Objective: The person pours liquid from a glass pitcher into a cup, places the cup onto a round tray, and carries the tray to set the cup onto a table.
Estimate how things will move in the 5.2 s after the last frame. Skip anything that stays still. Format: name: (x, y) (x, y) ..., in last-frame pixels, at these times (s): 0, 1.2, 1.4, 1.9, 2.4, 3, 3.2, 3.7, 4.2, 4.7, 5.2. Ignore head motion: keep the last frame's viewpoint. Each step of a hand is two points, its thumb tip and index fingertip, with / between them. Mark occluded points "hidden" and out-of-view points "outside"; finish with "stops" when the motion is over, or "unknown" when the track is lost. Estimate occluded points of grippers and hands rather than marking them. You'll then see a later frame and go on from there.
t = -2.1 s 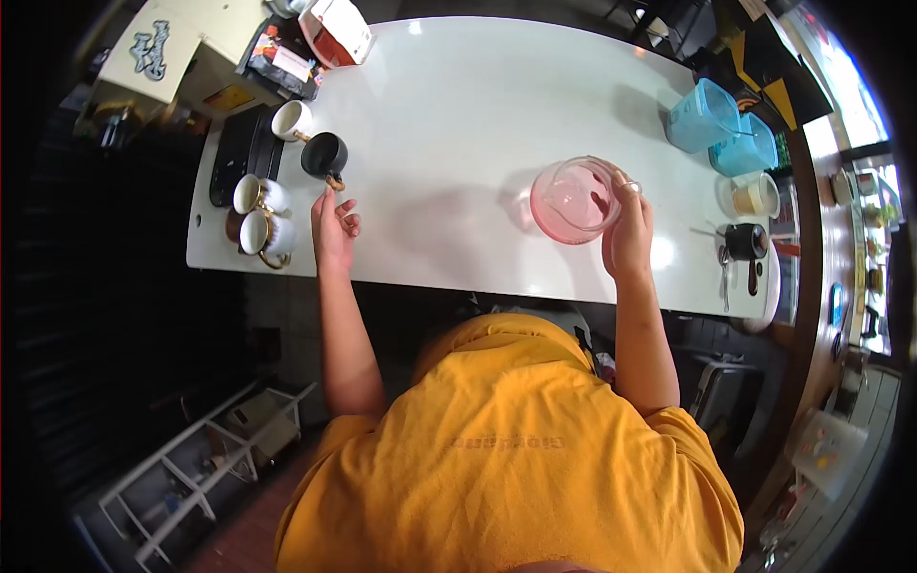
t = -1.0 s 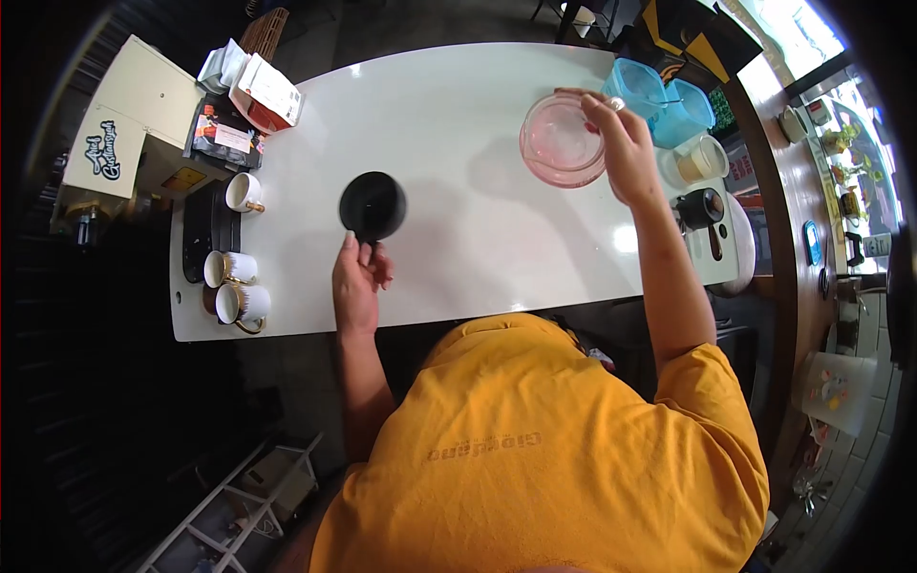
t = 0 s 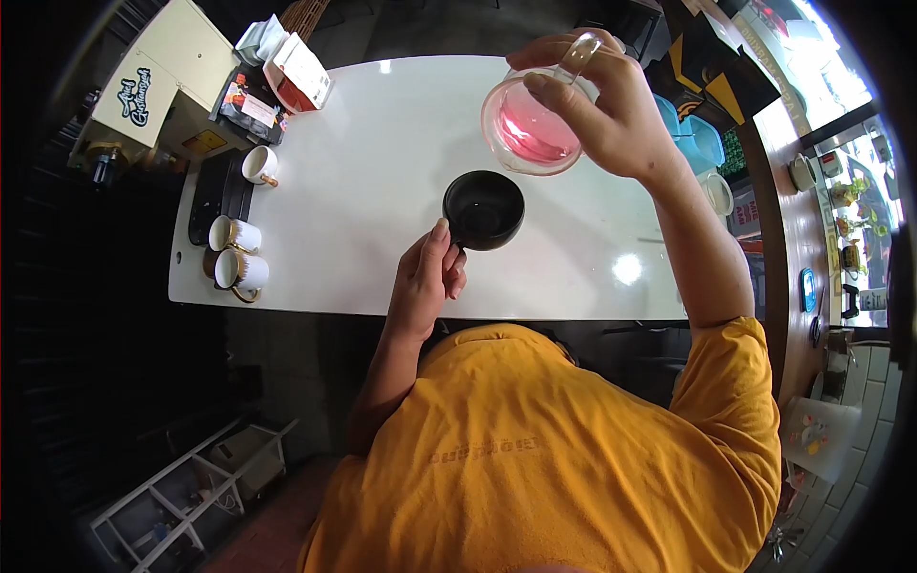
black cup: (483, 211) (481, 212) (483, 213) (490, 211) (495, 206) (508, 207) (512, 208) (514, 208) (515, 209) (515, 210) (522, 213)
clear glass pitcher: (536, 122) (520, 136) (523, 137) (531, 136) (536, 134) (549, 137) (552, 137) (554, 136) (556, 137) (561, 140) (570, 144)
left hand: (437, 222)/(443, 264) (440, 227)/(444, 268) (443, 228)/(445, 268) (455, 227)/(447, 270) (461, 223)/(461, 264) (472, 221)/(464, 262) stops
right hand: (538, 85)/(524, 67) (515, 104)/(505, 85) (520, 106)/(510, 84) (528, 105)/(517, 81) (534, 105)/(524, 78) (550, 109)/(536, 84) (553, 110)/(542, 84) (552, 111)/(542, 85) (556, 111)/(543, 82) (562, 115)/(551, 86) (567, 118)/(559, 87)

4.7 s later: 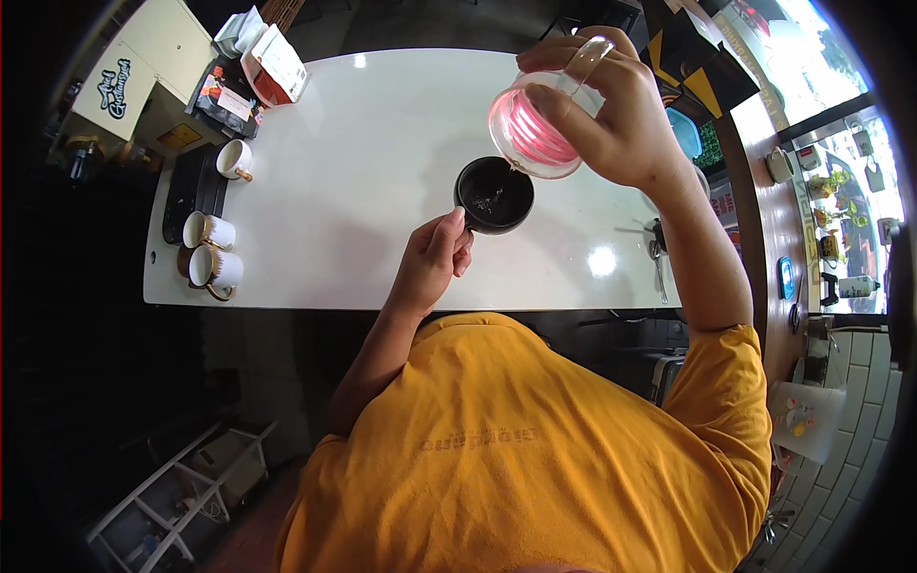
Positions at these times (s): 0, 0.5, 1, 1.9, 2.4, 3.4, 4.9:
black cup: (494, 196) (502, 199) (506, 203) (515, 204) (520, 205) (523, 195) (520, 191)
clear glass pitcher: (545, 123) (553, 126) (558, 131) (566, 131) (571, 133) stops
right hand: (546, 98)/(535, 71) (551, 100)/(543, 72) (557, 103)/(549, 75) (566, 105)/(557, 75) (572, 111)/(562, 75) (576, 105)/(569, 70) (572, 108)/(568, 88)

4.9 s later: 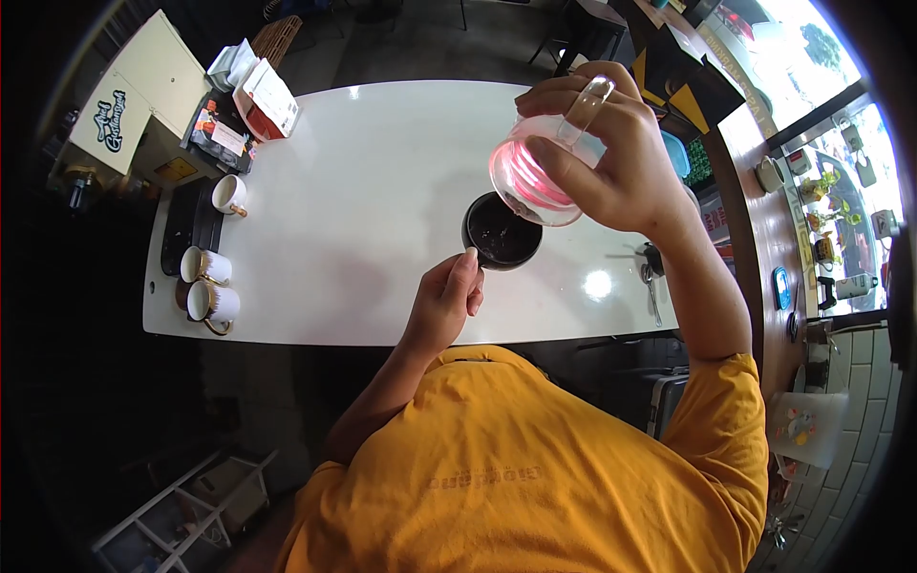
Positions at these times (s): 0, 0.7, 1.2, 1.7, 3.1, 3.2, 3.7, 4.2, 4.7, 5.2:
clear glass pitcher: (546, 168) (550, 173) (542, 179) (541, 174) (545, 169) (544, 170) (539, 170) (535, 166) (527, 173) (513, 179)
left hand: (468, 251)/(464, 290) (468, 255)/(465, 293) (470, 258)/(466, 296) (470, 259)/(465, 296) (474, 247)/(468, 286) (472, 247)/(468, 286) (466, 247)/(463, 285) (460, 245)/(460, 285) (457, 250)/(456, 291) (450, 252)/(451, 293)
right hand: (545, 150)/(542, 128) (548, 160)/(546, 132) (544, 162)/(544, 136) (542, 160)/(538, 128) (545, 155)/(542, 123) (544, 156)/(540, 124) (538, 155)/(535, 127) (535, 149)/(525, 109) (526, 156)/(515, 114) (511, 162)/(500, 120)

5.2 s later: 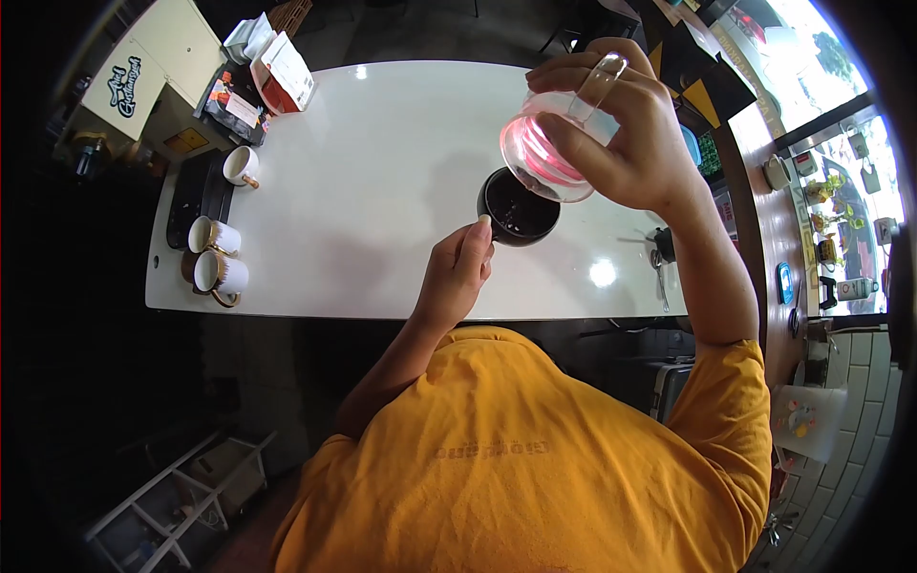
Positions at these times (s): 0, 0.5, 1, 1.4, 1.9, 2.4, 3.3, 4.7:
black cup: (519, 206) (511, 204) (503, 201) (491, 196) (489, 196) (486, 196) (487, 203) (501, 197)
clear glass pitcher: (557, 143) (543, 141) (535, 139) (518, 133) (510, 125) (512, 125) (510, 131) (537, 122)
right hand: (557, 127)/(547, 89) (542, 125)/(530, 84) (530, 128)/(528, 90) (513, 114)/(504, 75) (505, 110)/(498, 76) (509, 106)/(499, 72) (505, 118)/(503, 86) (533, 106)/(527, 73)

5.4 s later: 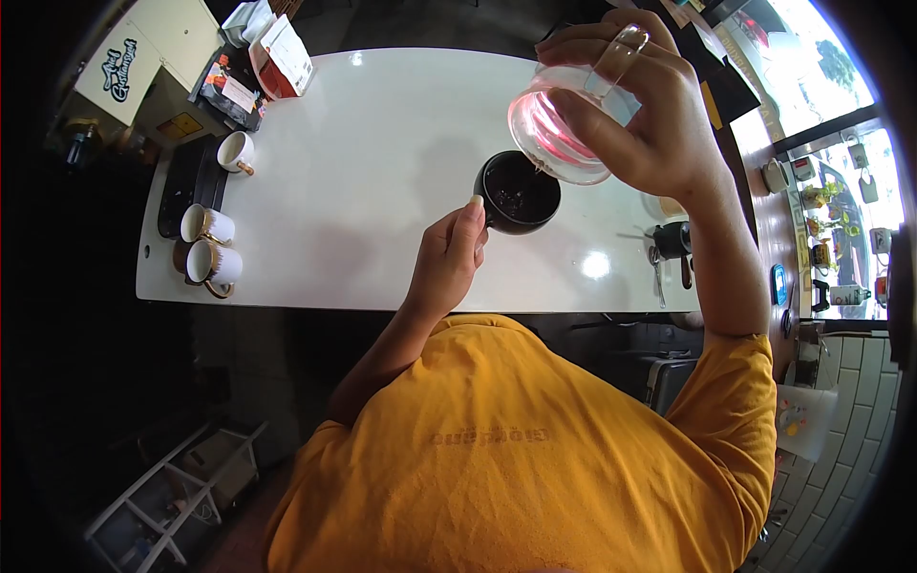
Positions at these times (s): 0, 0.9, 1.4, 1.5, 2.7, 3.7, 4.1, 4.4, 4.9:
clear glass pitcher: (572, 122) (547, 151) (539, 161) (538, 160) (557, 146) (560, 153) (557, 154) (556, 150) (554, 142)
right hand: (566, 110)/(560, 70) (539, 141)/(532, 98) (537, 154)/(528, 110) (535, 152)/(528, 109) (548, 136)/(549, 100) (553, 141)/(557, 109) (551, 145)/(555, 111) (547, 144)/(553, 109) (543, 134)/(554, 105)

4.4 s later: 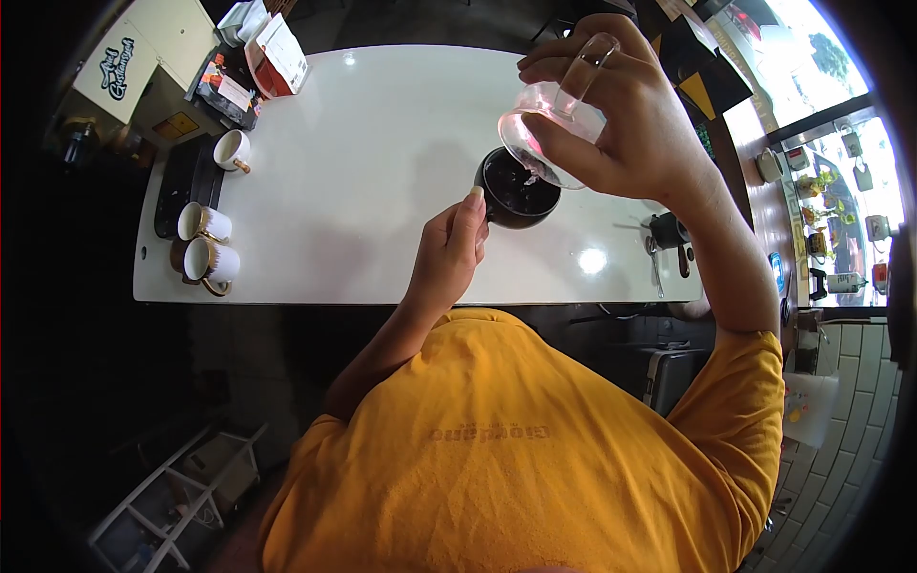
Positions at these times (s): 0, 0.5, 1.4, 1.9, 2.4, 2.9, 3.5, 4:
black cup: (519, 186) (521, 183) (525, 177) (526, 180) (530, 181) (534, 183) (542, 188) (544, 186)
clear glass pitcher: (553, 132) (552, 124) (559, 115) (561, 113) (570, 116) (592, 134) (630, 148) (634, 149)
right hand: (544, 125)/(550, 93) (540, 116)/(551, 89) (552, 130)/(539, 87) (551, 144)/(536, 98) (564, 165)/(545, 120) (593, 190)/(573, 152) (625, 222)/(620, 188) (636, 231)/(634, 185)

